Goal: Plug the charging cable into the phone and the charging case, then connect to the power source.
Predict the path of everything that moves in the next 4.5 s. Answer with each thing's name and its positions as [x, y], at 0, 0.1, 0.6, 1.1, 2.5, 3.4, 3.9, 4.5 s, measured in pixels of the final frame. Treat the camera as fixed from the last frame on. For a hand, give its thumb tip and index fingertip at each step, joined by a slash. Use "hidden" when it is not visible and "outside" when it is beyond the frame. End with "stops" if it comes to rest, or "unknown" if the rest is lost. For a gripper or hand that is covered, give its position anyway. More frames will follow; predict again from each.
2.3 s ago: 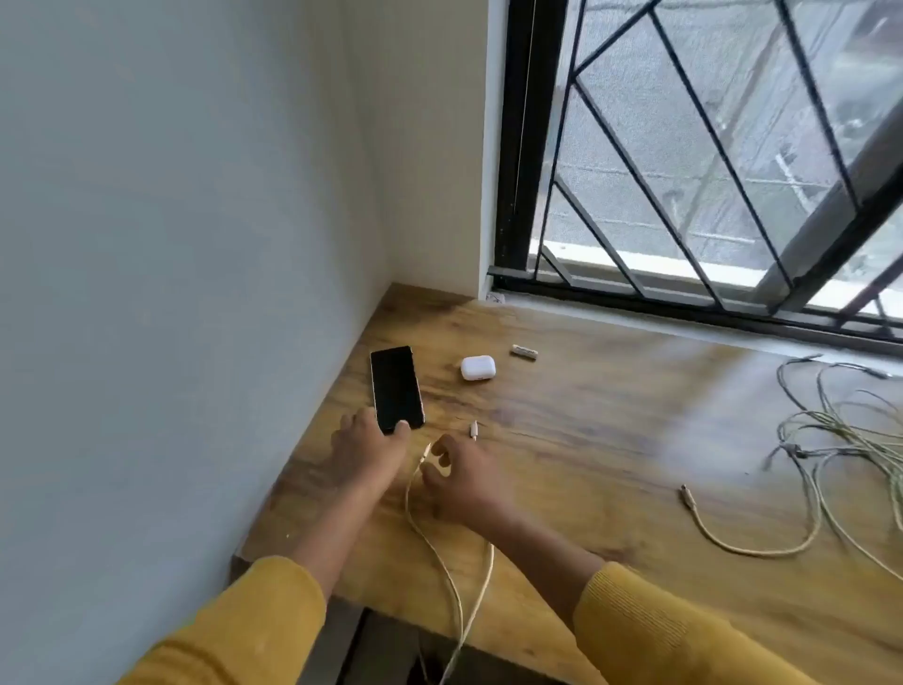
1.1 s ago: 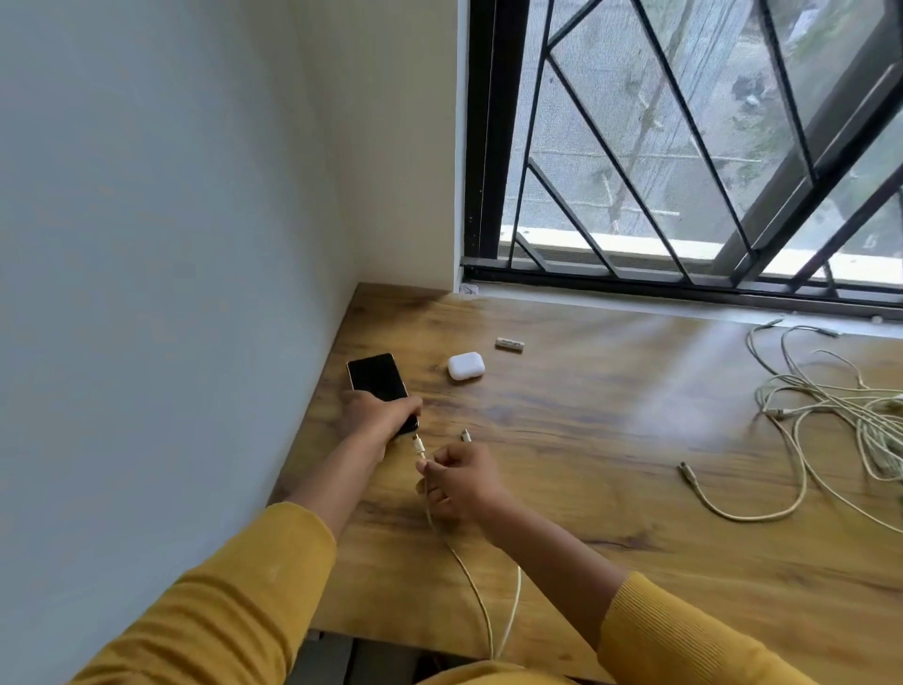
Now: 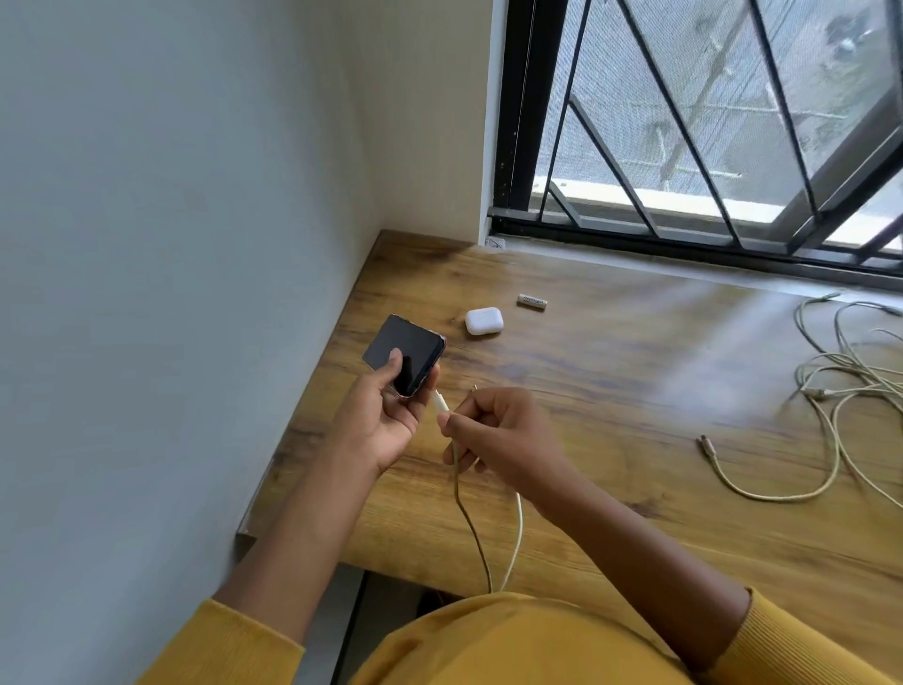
black smartphone: [405, 353] [405, 359] [414, 376] [416, 374] [410, 370] [409, 371] [410, 372] [409, 361]
white charging cable: [521, 525] [521, 525] [521, 525] [521, 525] [521, 525] [526, 504] stops
left hand: [407, 357]/[413, 357] [408, 361]/[416, 362] [415, 381]/[413, 378] [419, 379]/[414, 376] [415, 375]/[399, 366] [407, 373]/[386, 370] [410, 377]/[376, 364] [478, 338]/[465, 305]
right hand: [442, 417]/[449, 434] [448, 418]/[451, 433] [454, 422]/[461, 437] [456, 420]/[463, 438] [458, 417]/[457, 436] [479, 418]/[487, 408] [483, 409]/[487, 409] [491, 394]/[498, 401]

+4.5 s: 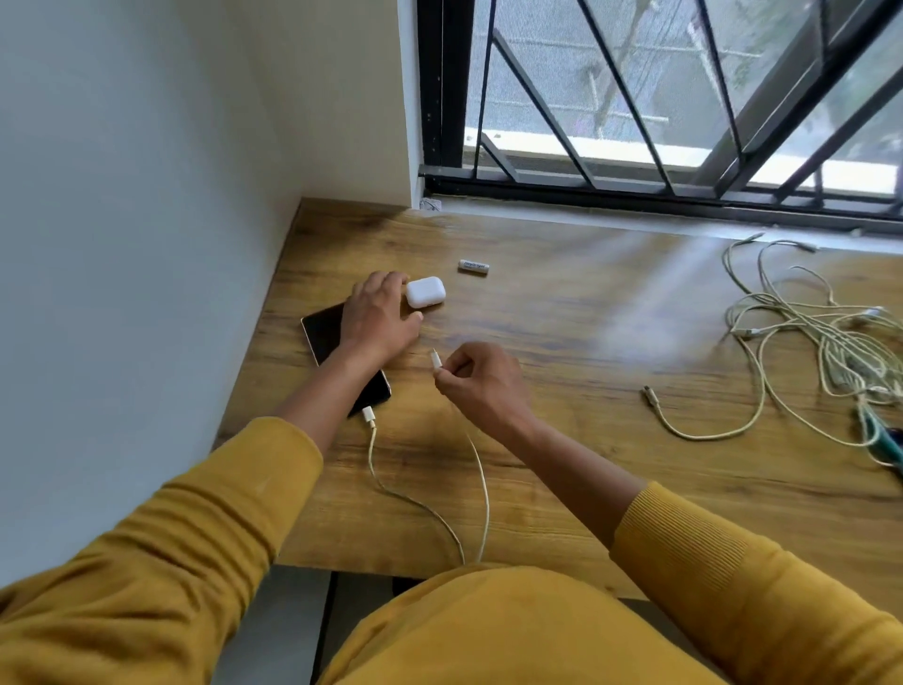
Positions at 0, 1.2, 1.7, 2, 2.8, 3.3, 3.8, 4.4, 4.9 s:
white earbud charging case: [425, 292] [417, 337] [410, 374] [411, 375] [408, 378] [412, 379] [414, 381] [416, 348] [430, 344]
white charging cable: [484, 484] [499, 494] [510, 516] [510, 518] [509, 519] [511, 520] [510, 522] [483, 494] [467, 476]
left hand: [420, 312]/[403, 278] [413, 354]/[403, 321] [404, 394]/[394, 357] [409, 394]/[395, 357] [408, 397]/[392, 359] [412, 398]/[397, 357] [410, 401]/[399, 363] [412, 367]/[405, 329] [426, 363]/[422, 330]
right hand: [438, 372]/[446, 378] [452, 372]/[460, 382] [442, 400]/[452, 411] [443, 403]/[453, 413] [442, 404]/[452, 413] [444, 403]/[453, 412] [442, 404]/[450, 415] [443, 389]/[445, 380] [468, 395]/[465, 390]

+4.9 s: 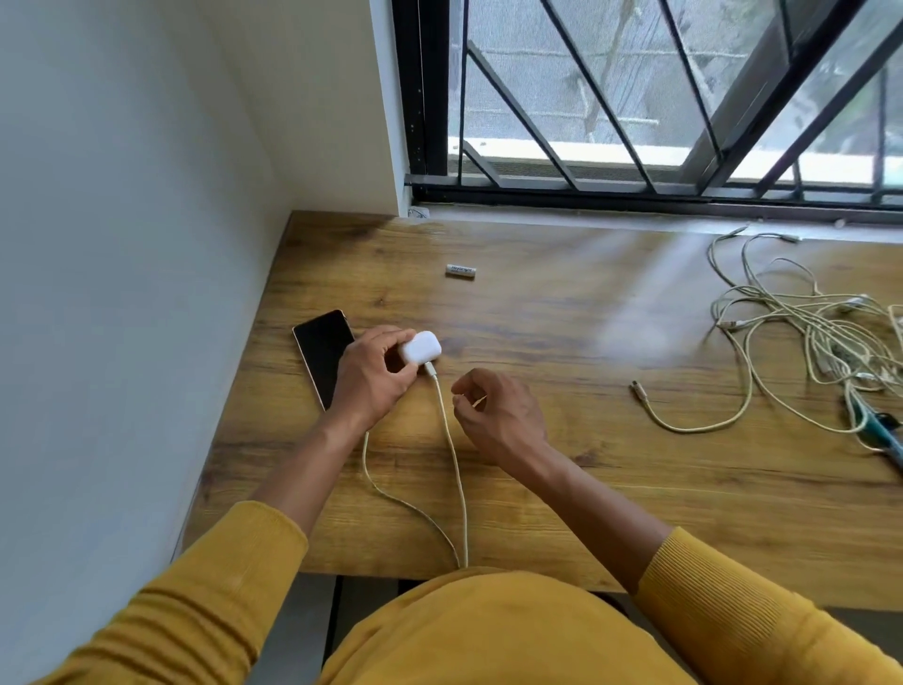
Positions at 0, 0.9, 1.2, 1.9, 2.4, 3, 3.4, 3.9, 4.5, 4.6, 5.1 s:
white charging cable: [459, 476] [466, 498] stops
left hand: [415, 366]/[410, 334] [404, 384]/[406, 353] [391, 434]/[397, 406] outside/[395, 637] outside outside/[282, 660] [293, 607]/[283, 594] [289, 573]/[273, 569] [290, 567]/[284, 563] stops
right hand: [456, 395]/[453, 391] [447, 411]/[442, 412] [437, 434]/[435, 432] [452, 652]/[444, 634] outside [324, 659]/[321, 649] [319, 608]/[312, 602] [307, 564]/[306, 532] [283, 562]/[286, 523] [280, 562]/[281, 524] [279, 585]/[280, 531]

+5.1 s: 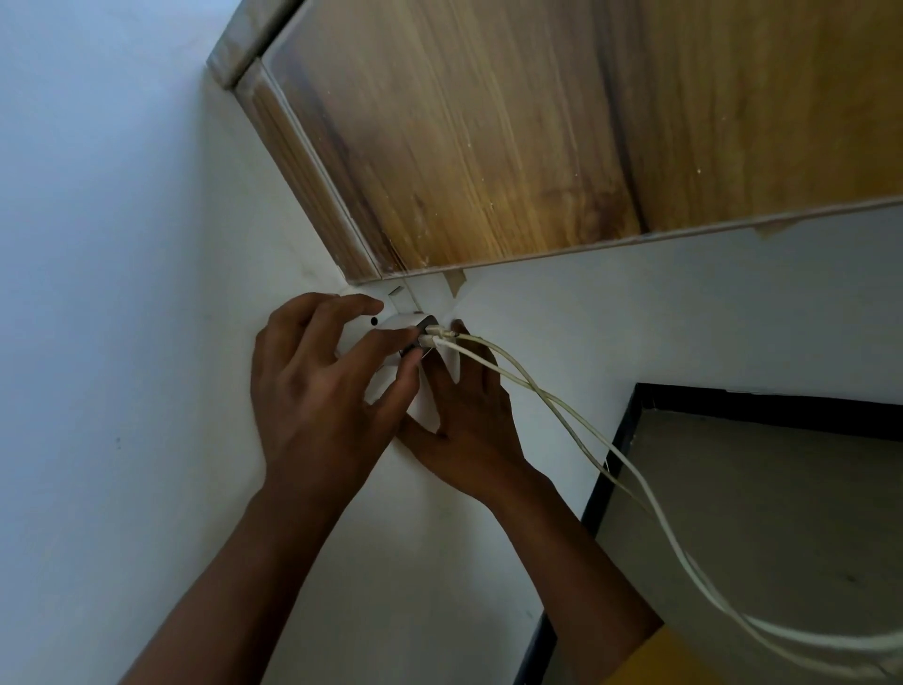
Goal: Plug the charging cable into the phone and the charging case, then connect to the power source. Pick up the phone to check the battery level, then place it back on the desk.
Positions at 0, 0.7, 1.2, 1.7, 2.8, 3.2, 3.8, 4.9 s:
white charging cable: [590, 455] [590, 455] [590, 455] [590, 455] [590, 455] [590, 455] [590, 455] outside
left hand: [406, 345]/[393, 331] [321, 325]/[333, 298] outside unknown
right hand: [387, 410]/[420, 323] [425, 434]/[452, 391] [172, 151]/[210, 224] unknown

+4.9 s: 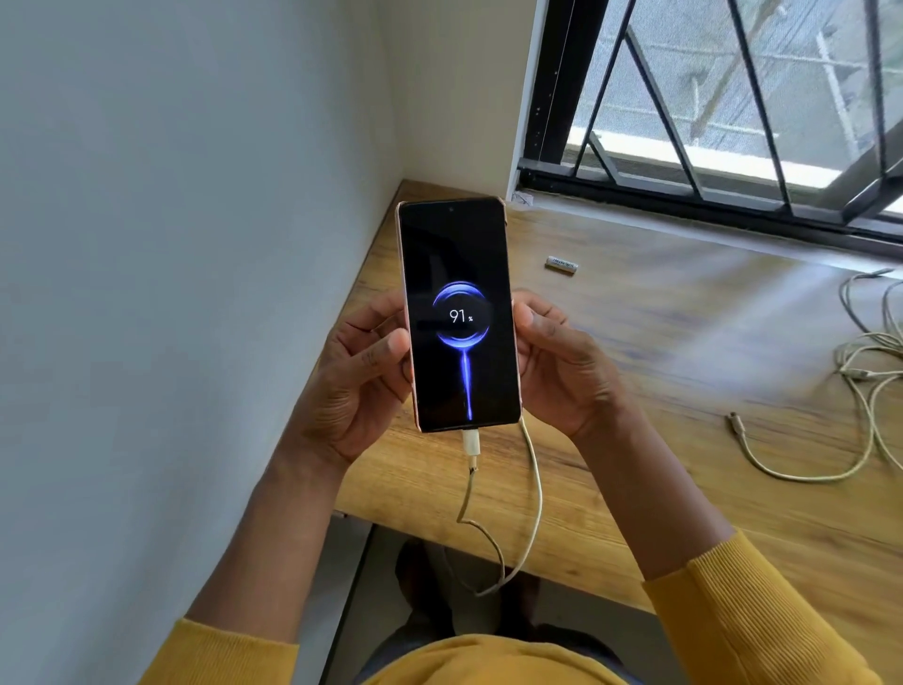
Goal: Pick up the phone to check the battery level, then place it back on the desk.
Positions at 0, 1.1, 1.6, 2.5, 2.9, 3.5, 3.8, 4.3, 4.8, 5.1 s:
black smartphone: [460, 314] [445, 301] [428, 336] [428, 351] [438, 351] [445, 330] stops
white earbud charging case: [515, 335] [515, 335] [515, 335] [515, 335] [515, 335] [515, 335] [515, 337] [514, 344] [527, 336] [553, 339]
white charging cable: [480, 527] [473, 502] [468, 500] [471, 516] stops
white charging cable: [539, 491] [539, 491] [539, 491] [539, 491] [539, 491] [539, 491] [532, 468] [546, 479] [567, 487] [571, 496]
left hand: [417, 326]/[433, 293] [401, 323]/[409, 285] [397, 349]/[398, 325] [400, 352]/[403, 341] [405, 356]/[413, 375] [488, 345]/[487, 312] [492, 352]/[502, 330] [498, 358]/[509, 324] [519, 366]/[520, 309] [536, 378]/[533, 308]
right hand: [507, 313]/[495, 316] [488, 301]/[480, 301] [468, 334]/[453, 338] [463, 373]/[450, 378] [472, 372]/[460, 380] [544, 340]/[540, 316] [529, 354]/[530, 323] [541, 361]/[533, 338] [548, 364]/[549, 324] [585, 373]/[573, 317]

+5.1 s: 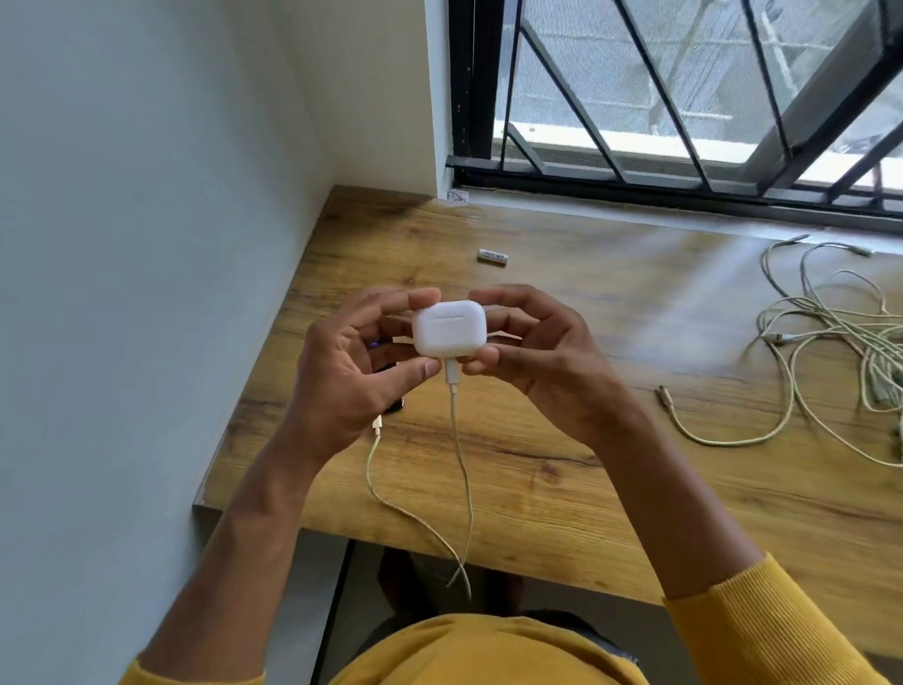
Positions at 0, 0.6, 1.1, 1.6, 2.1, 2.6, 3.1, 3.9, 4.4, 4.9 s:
white earbud charging case: [450, 328] [476, 333] [476, 319] [474, 311] [473, 310] [471, 308] [469, 304] [445, 307] [441, 322] [445, 322]
white charging cable: [466, 480] [488, 498] [489, 490] [487, 478] [487, 475] [486, 470] [486, 467] [492, 447] [483, 448] [481, 449]
left hand: [434, 368]/[426, 298] [450, 380]/[443, 291] [457, 355]/[437, 262] [456, 347]/[436, 258] [454, 348]/[435, 260] [451, 341]/[433, 257] [453, 350]/[431, 259] [441, 336]/[433, 288] [435, 342]/[426, 304] [438, 344]/[429, 310]
right hand: [482, 358]/[471, 304] [514, 366]/[485, 290] [515, 351]/[480, 272] [512, 344]/[478, 266] [510, 342]/[480, 265] [508, 340]/[477, 263] [506, 332]/[474, 260] [465, 333]/[460, 293] [445, 343]/[450, 312] [455, 341]/[456, 308]

